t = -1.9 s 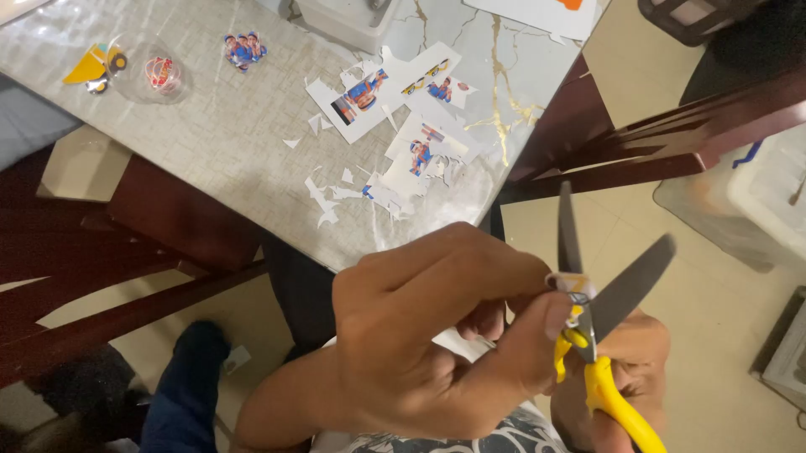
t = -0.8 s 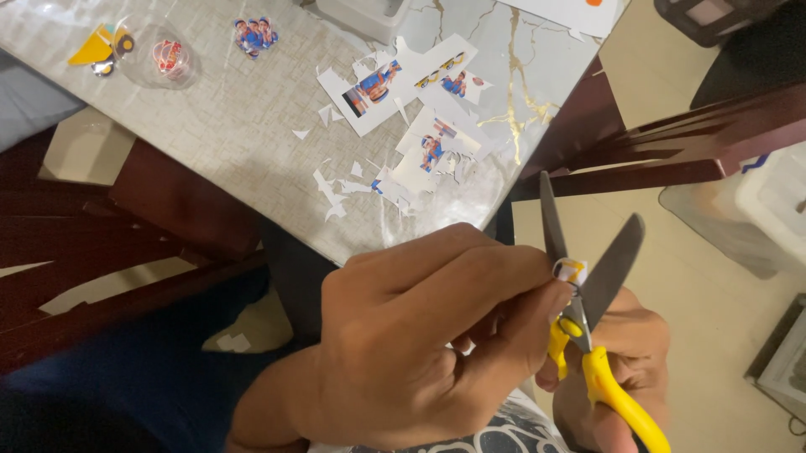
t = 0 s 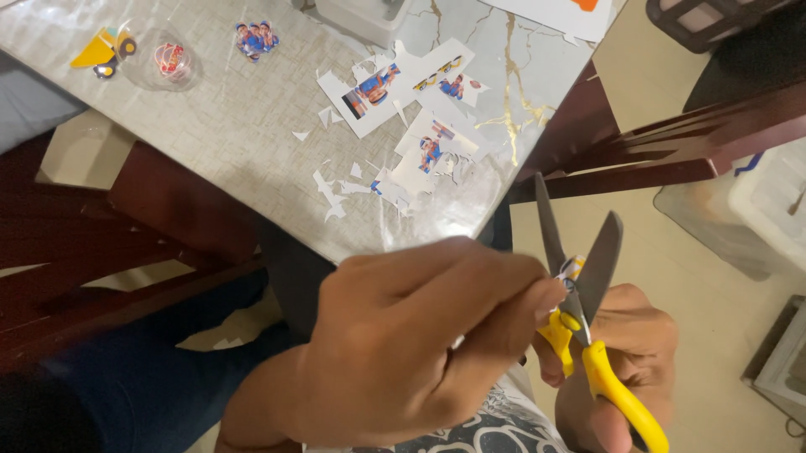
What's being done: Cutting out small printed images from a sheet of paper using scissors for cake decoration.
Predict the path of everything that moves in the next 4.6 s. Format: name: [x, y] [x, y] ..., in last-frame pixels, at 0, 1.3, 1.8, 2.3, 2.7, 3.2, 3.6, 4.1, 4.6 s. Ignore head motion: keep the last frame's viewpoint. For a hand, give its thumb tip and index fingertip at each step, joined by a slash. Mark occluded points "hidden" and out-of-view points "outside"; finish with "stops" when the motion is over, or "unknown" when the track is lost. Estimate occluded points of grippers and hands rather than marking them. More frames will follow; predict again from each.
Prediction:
yellow-handled scissors: [579, 327] [557, 323] [557, 318] [558, 316] [564, 323] [559, 320] stops
small yellow vehicle cutout: [569, 271] [528, 278] [535, 269] [534, 270] [541, 282] [535, 280] [532, 284] [529, 284] [523, 286]
left hand: [554, 290]/[540, 279] [510, 298]/[498, 298] [528, 277]/[515, 277] [524, 260]/[497, 253] [527, 283]/[496, 283] [519, 282]/[490, 282] [519, 282]/[496, 276] [514, 282]/[491, 280] [511, 281]/[487, 278]
right hand: [630, 445]/[548, 334] [621, 438]/[535, 344] [616, 412]/[560, 364] [611, 419]/[551, 361] [620, 414]/[563, 326] [607, 424]/[556, 318] [602, 430]/[535, 328] [602, 427]/[528, 320] [604, 429]/[529, 318]

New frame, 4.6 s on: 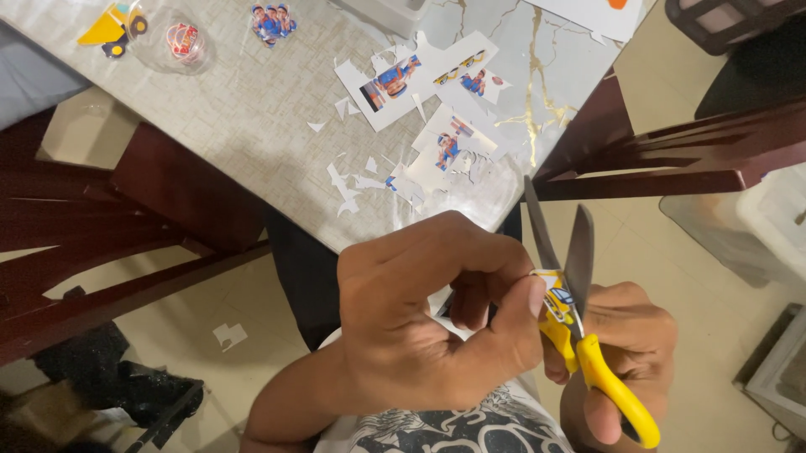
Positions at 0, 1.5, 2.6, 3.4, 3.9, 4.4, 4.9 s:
yellow-handled scissors: [574, 327] [653, 190] [700, 170] [580, 346] [605, 268] [654, 150] [526, 135]
small yellow vehicle cutout: [554, 293] [549, 253] [557, 250] [558, 205] [563, 213] [529, 223] [457, 208]
left hand: [541, 287]/[515, 283] [528, 240]/[522, 254] [536, 267]/[514, 279] [516, 216]/[503, 213] [520, 220]/[504, 225] [509, 230]/[495, 235] [445, 222]/[438, 198]
right hand: [620, 438]/[543, 319] [583, 304]/[573, 211] [583, 250]/[602, 201] [629, 436]/[581, 327] [637, 379]/[580, 287] [548, 227]/[571, 183] [476, 204]/[491, 166]

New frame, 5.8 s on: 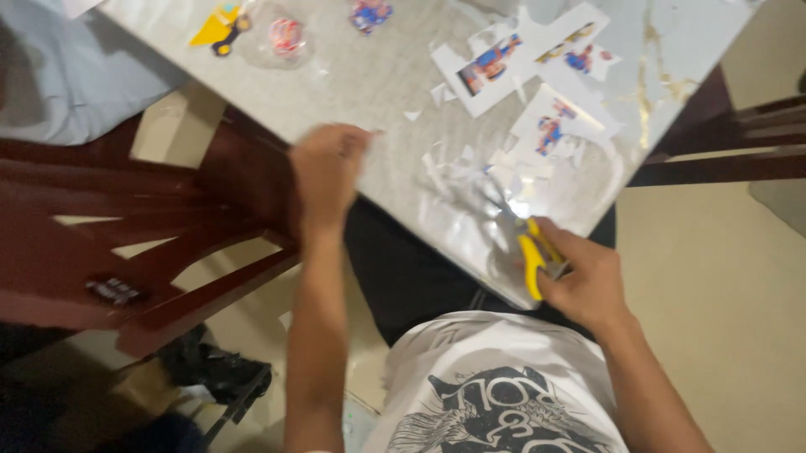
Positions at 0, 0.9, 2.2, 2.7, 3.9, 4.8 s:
yellow-handled scissors: [524, 234] [578, 239] [649, 223] [760, 161] [721, 308] [726, 323]
small yellow vehicle cutout: [375, 132] [397, 90] stops
paper sheet with large blue-and-orange character print: [504, 59] [504, 59] [504, 59] [605, 153] [651, 197] [661, 240]
left hand: [368, 137]/[363, 136] [468, 177]/[479, 166] [475, 134]/[481, 42] [596, 204]/[632, 93] [769, 226]/[765, 200] [770, 276]/[761, 314]
right hand: [531, 263]/[537, 220] [576, 267]/[588, 221] [622, 260]/[627, 225] [719, 232]/[699, 164] [751, 418]/[666, 299] [796, 446]/[678, 311]

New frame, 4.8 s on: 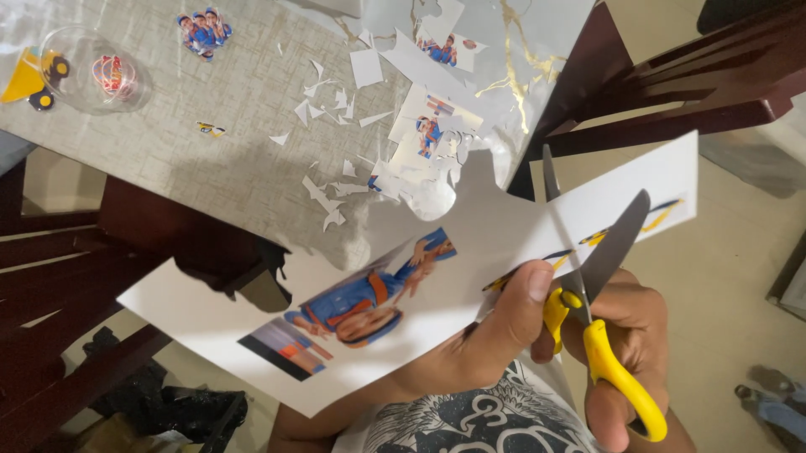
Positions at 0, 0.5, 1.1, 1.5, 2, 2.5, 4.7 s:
yellow-handled scissors: [581, 306] [582, 302] [543, 293] [445, 226] [564, 184] [540, 187] hidden
paper sheet with large blue-and-orange character print: [384, 283] [374, 287] [355, 287] [322, 192] [192, 263] [422, 226] [788, 14]
paper strip with yellow excavator print: hidden hidden [581, 198] [415, 152] stops
left hand: [557, 276]/[572, 308] [569, 294]/[567, 290] [508, 280]/[505, 271] [407, 188]/[411, 196] [295, 262]/[284, 247] [466, 320]/[475, 287] [641, 263]/[587, 254]
right hand: [630, 431]/[549, 295] [610, 428]/[559, 286] [529, 394]/[525, 287] [432, 284]/[441, 261] [536, 234]/[530, 211] [490, 264]/[488, 226] unknown

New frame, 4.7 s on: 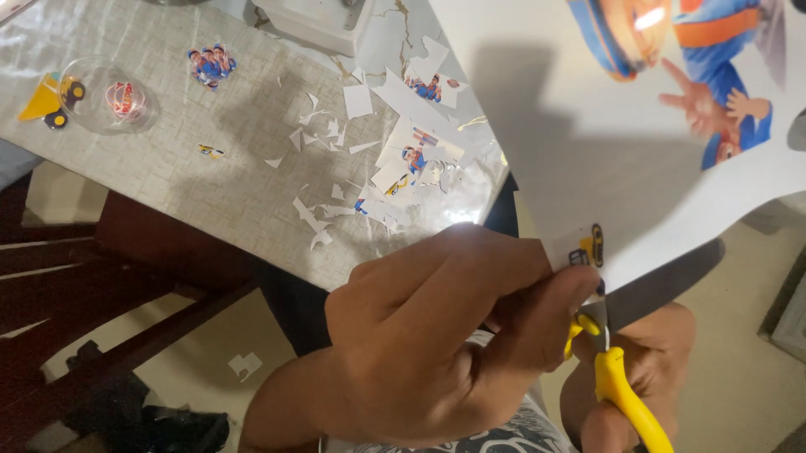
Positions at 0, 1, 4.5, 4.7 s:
paper sheet with large blue-and-orange character print: [649, 107] [688, 122] [494, 181] [503, 161]
left hand: [588, 279]/[543, 271] [583, 302]/[556, 291] outside/[585, 419] [568, 342]/[566, 302]

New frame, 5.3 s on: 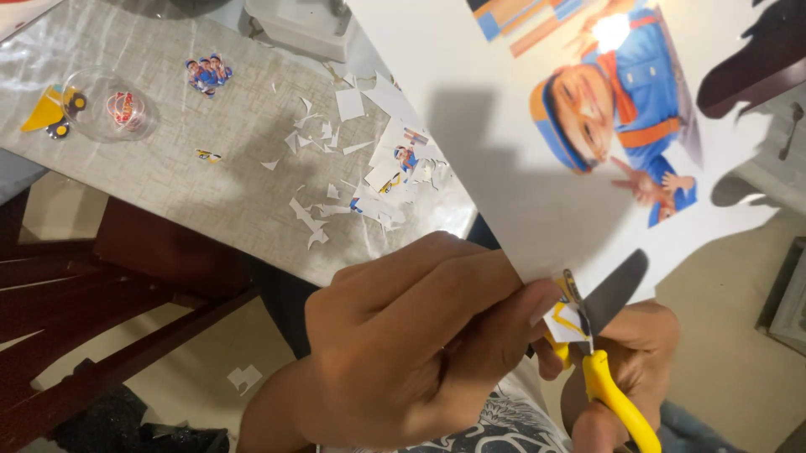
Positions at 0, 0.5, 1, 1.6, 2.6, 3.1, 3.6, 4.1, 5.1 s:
yellow-handled scissors: [584, 340] [583, 342] [578, 331] [561, 330] [405, 227] [495, 275] [527, 287] [542, 291] [560, 290]
paper sheet with large blue-and-orange character print: [592, 120] [597, 124] [591, 131] [577, 126] [377, 140] [378, 136] [464, 159] [500, 203] [534, 165]
left hand: [553, 290]/[550, 268] [545, 291]/[532, 273] [539, 291]/[527, 281] [523, 290]/[508, 276] [376, 194]/[376, 195] [362, 189]/[366, 175] [427, 235]/[415, 213] [426, 283]/[438, 244] [476, 280]/[442, 235]
right hand: [620, 446]/[556, 327] outside/[541, 335] [611, 441]/[540, 327] [560, 443]/[519, 320] [394, 272]/[403, 262] [556, 352]/[484, 310] [587, 411]/[509, 303] [630, 406]/[520, 292] [681, 414]/[532, 289]

